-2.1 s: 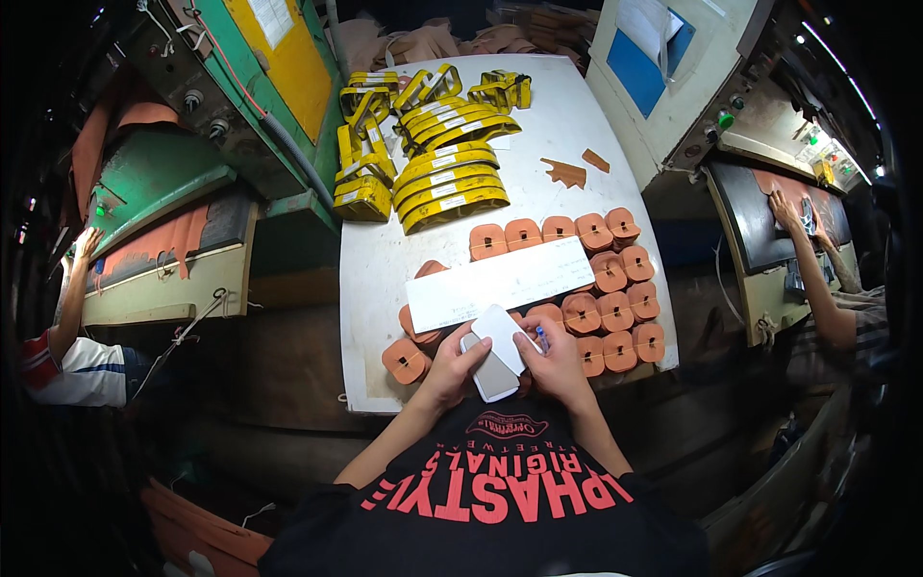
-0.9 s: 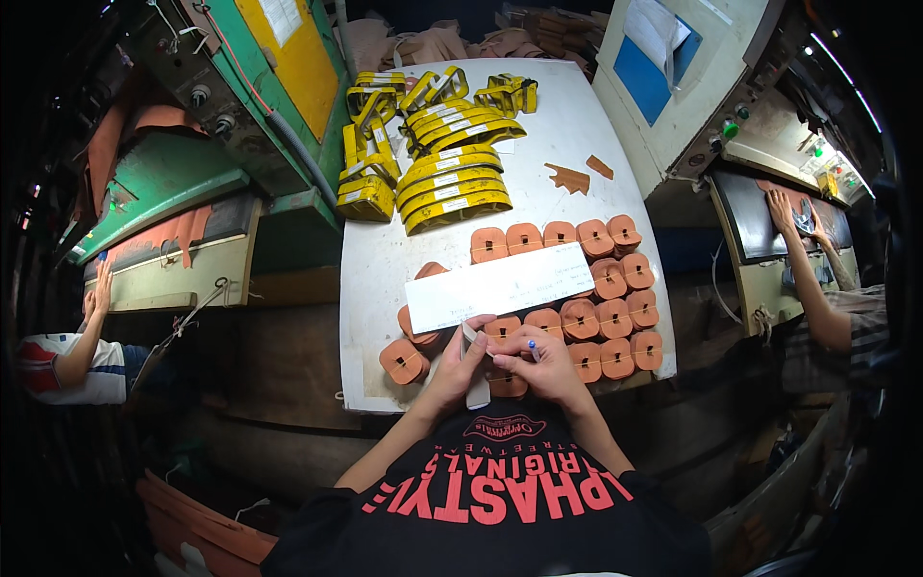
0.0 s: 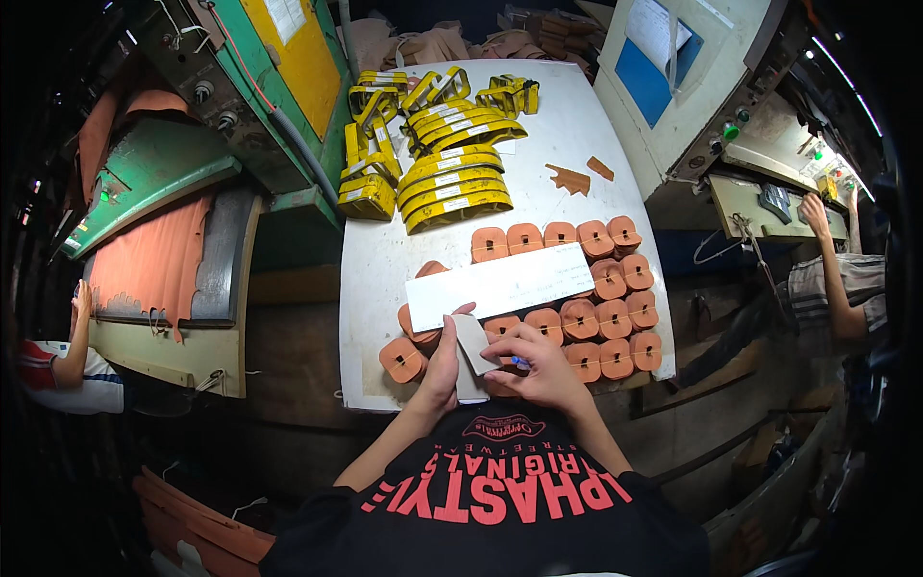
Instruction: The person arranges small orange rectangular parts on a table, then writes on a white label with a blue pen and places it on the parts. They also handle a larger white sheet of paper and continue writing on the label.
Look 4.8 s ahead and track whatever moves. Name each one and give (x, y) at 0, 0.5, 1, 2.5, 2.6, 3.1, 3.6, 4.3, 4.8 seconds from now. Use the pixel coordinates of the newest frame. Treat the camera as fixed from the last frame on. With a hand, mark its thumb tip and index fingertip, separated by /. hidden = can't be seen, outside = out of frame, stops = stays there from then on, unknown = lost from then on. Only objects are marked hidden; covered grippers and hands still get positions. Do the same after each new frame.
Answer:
blue pen: (518, 361) (528, 358) (521, 351) (544, 340) (541, 342) (553, 355) (551, 361) (544, 375) (548, 379)
small white label card: (476, 343) (482, 346) (481, 339) (502, 337) (501, 341) (504, 353) (506, 357) (501, 380) (509, 388)
stack of small grey-white cards: (469, 376) (473, 380) (470, 374) (468, 363) (474, 375) (471, 374) (467, 360) (461, 341) (469, 357)
long white paper sheet: (499, 287) (499, 287) (499, 287) (499, 287) (499, 287) (499, 287) (503, 283) (479, 284) (491, 301)
left hand: (443, 316)/(472, 303) (456, 317)/(487, 304) (455, 316)/(473, 298) (448, 321)/(482, 317) (461, 323)/(483, 320) (470, 320)/(476, 313) (474, 302)/(463, 271) (468, 297)/(464, 300) (470, 306)/(469, 309)
right hand: (489, 378)/(486, 355) (496, 368)/(497, 355) (487, 373)/(496, 335) (520, 340)/(520, 346) (518, 343)/(517, 349) (526, 358)/(526, 368) (527, 362)/(526, 370) (523, 380)/(523, 380) (535, 384)/(531, 381)

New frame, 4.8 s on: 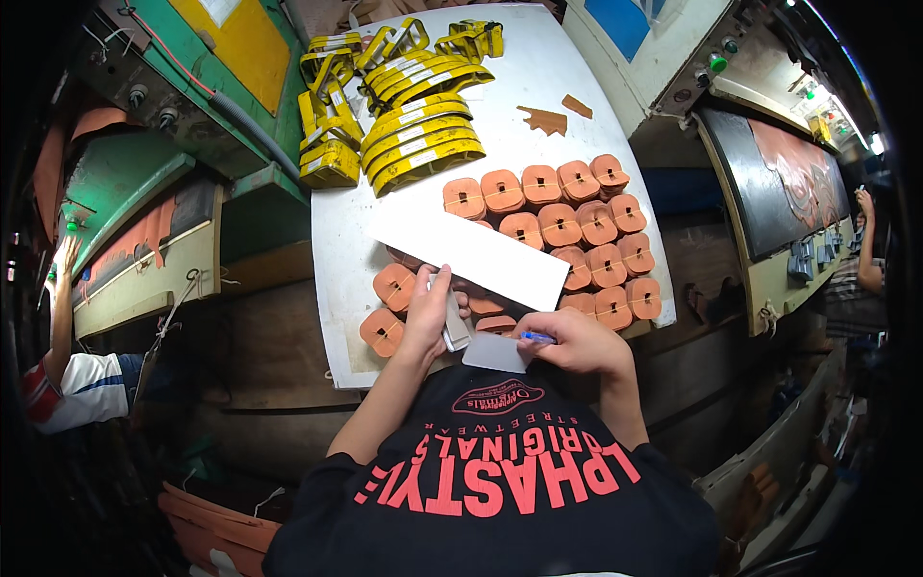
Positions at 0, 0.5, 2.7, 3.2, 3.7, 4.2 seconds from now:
blue pen: (538, 338) (539, 319) (589, 274) (559, 260) (554, 268) (545, 272)
small white label card: (495, 352) (506, 343) (509, 281) stops
stack of small grey-white cards: (453, 320) (473, 328) hidden hidden hidden hidden
left hand: (447, 265)/(448, 269) (478, 288)/(486, 284) (491, 321)/(504, 277) stops
right hand: (523, 345)/(519, 341) (522, 331)/(525, 326) (561, 251)/(558, 266) (529, 234)/(522, 241) (526, 227)/(524, 251) (517, 235)/(521, 255)

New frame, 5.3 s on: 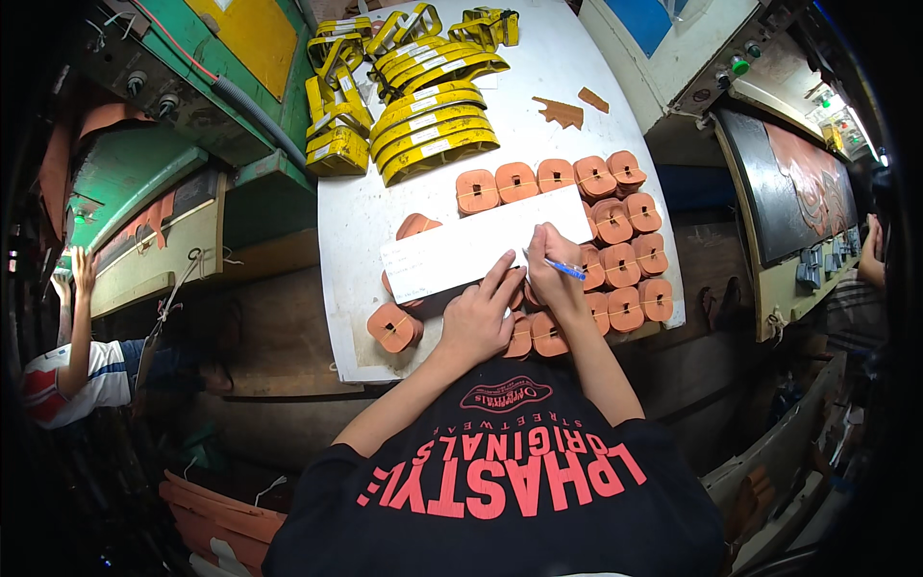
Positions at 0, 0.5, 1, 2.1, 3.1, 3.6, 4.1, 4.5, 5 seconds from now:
blue pen: (560, 265) (560, 267) (551, 267) (540, 249) (540, 252) stops
left hand: (507, 314)/(520, 269) (506, 315)/(520, 270) (507, 314)/(518, 270) (494, 312)/(502, 269) stops
right hand: (534, 228)/(538, 250) (537, 227)/(539, 250) (534, 231)/(534, 248) (524, 220)/(517, 230) (522, 222)/(515, 233) stops

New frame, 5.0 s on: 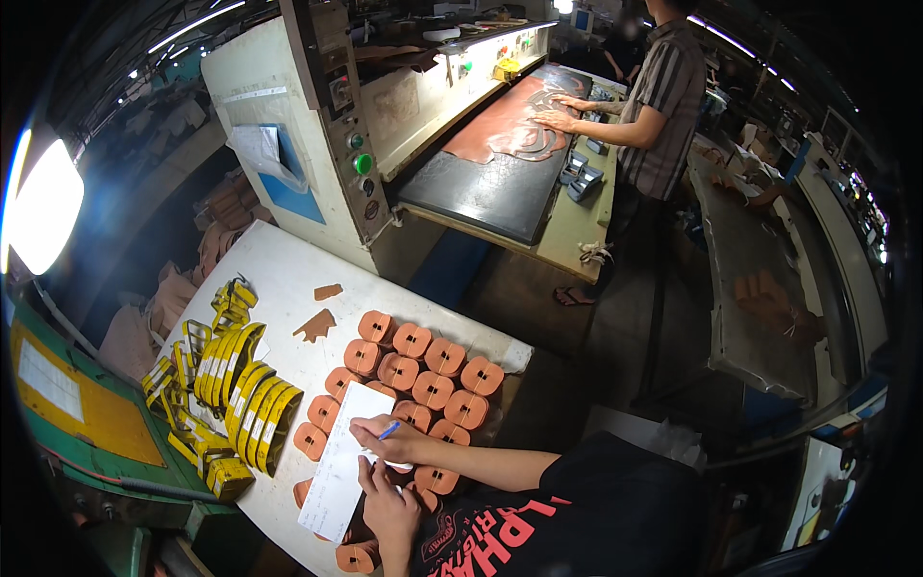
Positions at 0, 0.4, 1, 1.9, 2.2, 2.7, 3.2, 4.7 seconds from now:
blue pen: (385, 433) (385, 433) (386, 433) (386, 433) (386, 434) (385, 434) (387, 433) (403, 427)
left hand: (407, 486)/(378, 462) (404, 489)/(379, 462) (406, 488)/(378, 464) (405, 488)/(377, 463) (403, 489)/(377, 463) (406, 488)/(377, 464) (403, 490)/(378, 462) (419, 485)/(397, 454)

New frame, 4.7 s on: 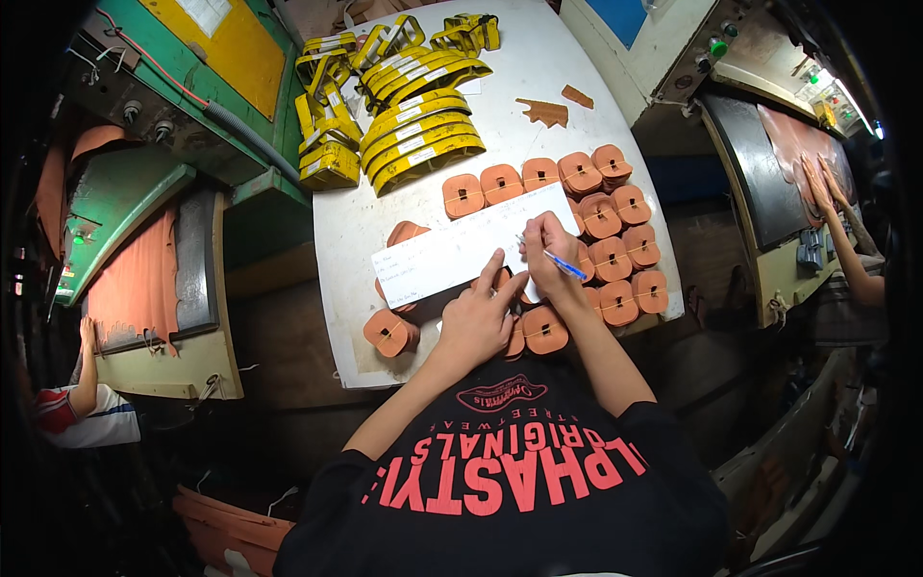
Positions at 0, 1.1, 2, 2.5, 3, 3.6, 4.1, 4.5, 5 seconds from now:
right hand: (531, 220)/(527, 239) (527, 223)/(530, 243) (534, 220)/(535, 245) (550, 220)/(543, 244) (531, 233)/(532, 254) (531, 233)/(533, 253) (534, 231)/(536, 253) (536, 231)/(539, 253) (546, 236)/(544, 259)

